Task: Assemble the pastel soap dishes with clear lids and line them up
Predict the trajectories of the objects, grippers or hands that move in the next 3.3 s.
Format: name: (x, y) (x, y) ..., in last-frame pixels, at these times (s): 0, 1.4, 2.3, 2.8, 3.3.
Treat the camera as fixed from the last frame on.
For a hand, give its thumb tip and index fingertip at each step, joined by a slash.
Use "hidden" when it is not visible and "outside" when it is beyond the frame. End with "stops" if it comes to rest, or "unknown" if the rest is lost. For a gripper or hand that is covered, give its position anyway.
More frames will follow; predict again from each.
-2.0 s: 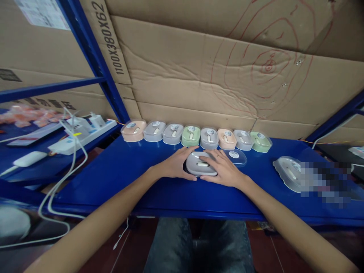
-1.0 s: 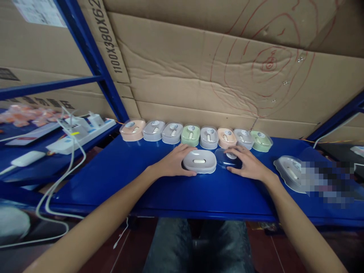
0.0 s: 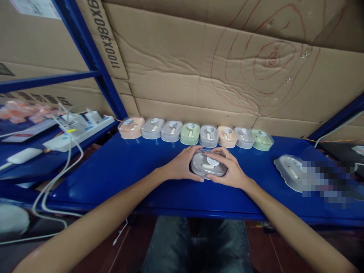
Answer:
gray soap dish: (206, 167) (205, 168) (208, 167) (215, 167) (239, 175)
clear lid with round sticker: (209, 162) (207, 163) (209, 160) (216, 161) (239, 168)
gray soap dish with clear lid: (293, 173) (293, 173) (293, 173) (277, 166) (261, 166)
left hand: (204, 183)/(205, 148) (204, 182)/(206, 152) (203, 175)/(208, 150) (204, 173)/(216, 158) (241, 189)/(244, 164)
right hand: (206, 177)/(204, 154) (205, 176)/(201, 156) (269, 168)/(281, 143) (268, 171)/(272, 155) (249, 170)/(246, 153)

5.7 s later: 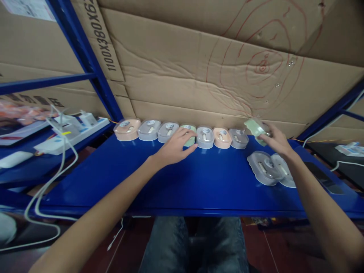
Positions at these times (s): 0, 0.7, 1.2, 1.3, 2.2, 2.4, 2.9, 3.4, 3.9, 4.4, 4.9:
green soap dish: hidden (195, 163) (198, 165) (196, 163) (192, 161) (196, 163) (195, 164) (195, 164) (195, 163) (201, 151) (192, 177)
clear lid with round sticker: hidden (194, 157) (199, 158) (208, 150) (219, 155) (226, 155) stops
cream soap dish base: hidden hidden hidden hidden hidden hidden hidden hidden hidden (193, 163) (189, 155)
left hand: (197, 145)/(198, 139) (193, 176)/(199, 145) (194, 179)/(201, 144) (192, 177)/(198, 143) (190, 174)/(196, 154) (195, 177)/(200, 154) (193, 179)/(198, 158) (193, 179)/(199, 159) (192, 178)/(198, 152) (192, 175)/(197, 146) (183, 163)/(191, 147)

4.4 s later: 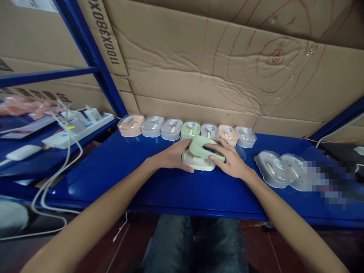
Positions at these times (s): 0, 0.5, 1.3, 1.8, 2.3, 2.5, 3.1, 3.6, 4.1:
green soap dish: (206, 149) (196, 176) (194, 179) (194, 179) (194, 179) (194, 179) (194, 179) (193, 179) (199, 165)
cream soap dish base: (197, 161) (193, 152) (193, 155) (194, 154) stops
left hand: (196, 173)/(201, 144) (187, 161)/(195, 145) (187, 150)/(192, 147) (184, 153)/(191, 147) (184, 152)/(191, 147) (184, 153)/(191, 147) (186, 153)/(192, 144) (185, 158)/(193, 146) (186, 165)/(196, 148)
right hand: (209, 159)/(203, 148) (196, 193)/(191, 171) (200, 171)/(200, 165) (207, 158)/(204, 160) (207, 158)/(205, 160) (207, 158)/(205, 161) (208, 157)/(204, 158) (196, 198)/(187, 168) (202, 182)/(201, 154)

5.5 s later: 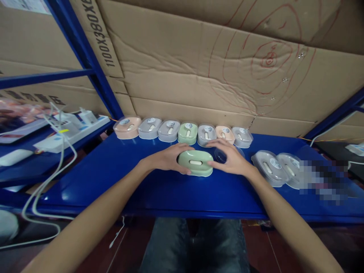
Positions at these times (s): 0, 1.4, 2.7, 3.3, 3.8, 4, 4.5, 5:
green soap dish: (196, 163) (201, 163) (202, 162) (202, 163) (205, 165) (220, 167) (243, 165) (249, 169)
clear lid with round sticker: (223, 155) (206, 155) (204, 158) (203, 158) (206, 160) (221, 163) (244, 160) (250, 163)
left hand: (192, 176)/(197, 152) (198, 176)/(202, 146) (200, 177)/(202, 145) (202, 177)/(206, 149) (200, 178)/(202, 143) (201, 175)/(203, 146) (200, 167)/(203, 151) (200, 165)/(202, 153)
right hand: (207, 166)/(205, 149) (203, 167)/(201, 145) (200, 173)/(195, 150) (201, 175)/(198, 150) (204, 174)/(206, 154) (217, 175)/(224, 156) (238, 169)/(245, 154) (265, 178)/(277, 156)

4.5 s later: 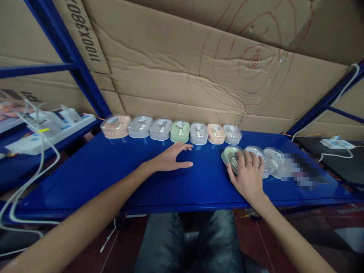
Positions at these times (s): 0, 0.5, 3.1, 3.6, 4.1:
gray soap dish: (258, 162) (258, 162) hidden hidden (267, 138)
clear lid with round sticker: (259, 156) (259, 156) hidden hidden (267, 134)
gray soap dish with clear lid: (276, 162) (276, 162) hidden hidden (279, 135)
green soap dish: (233, 160) (238, 164) (251, 136) stops
clear lid with round sticker: (234, 155) (239, 158) (251, 132) stops
left hand: (193, 164)/(195, 148) (193, 161)/(195, 150) (257, 149)/(257, 135) (260, 149)/(258, 134) (264, 153)/(266, 137)
right hand: (228, 164)/(234, 150) (253, 171)/(262, 150) unknown

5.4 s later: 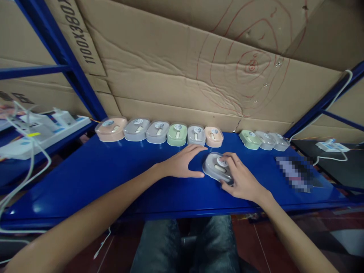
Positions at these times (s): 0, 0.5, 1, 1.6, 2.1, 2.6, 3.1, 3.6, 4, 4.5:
gray soap dish: (218, 169) (197, 161) (199, 161) (196, 159) (198, 160) (197, 162) (198, 159) (212, 142) (218, 140) (216, 146)
clear lid with round sticker: (220, 164) (198, 155) (208, 146) (234, 142) (234, 144) (234, 148) (234, 148) (234, 148) (234, 148) hidden
cream soap dish base: hidden hidden hidden hidden hidden hidden hidden (199, 163) (199, 163) (187, 162)
left hand: (203, 175)/(209, 151) (196, 171)/(196, 148) (196, 175)/(195, 141) (193, 173)/(195, 151) (195, 174)/(197, 151) (198, 174)/(199, 150) (195, 173)/(194, 142) (194, 177)/(197, 149) (192, 175)/(196, 156) (178, 173)/(184, 155)
right hand: (222, 181)/(219, 163) (194, 171)/(193, 151) (206, 154)/(206, 141) (227, 142)/(235, 139) (228, 139)/(237, 136) (194, 174)/(190, 154) (194, 168)/(194, 156) (215, 140)/(209, 142) (230, 132)/(210, 131) (213, 152)/(213, 144)

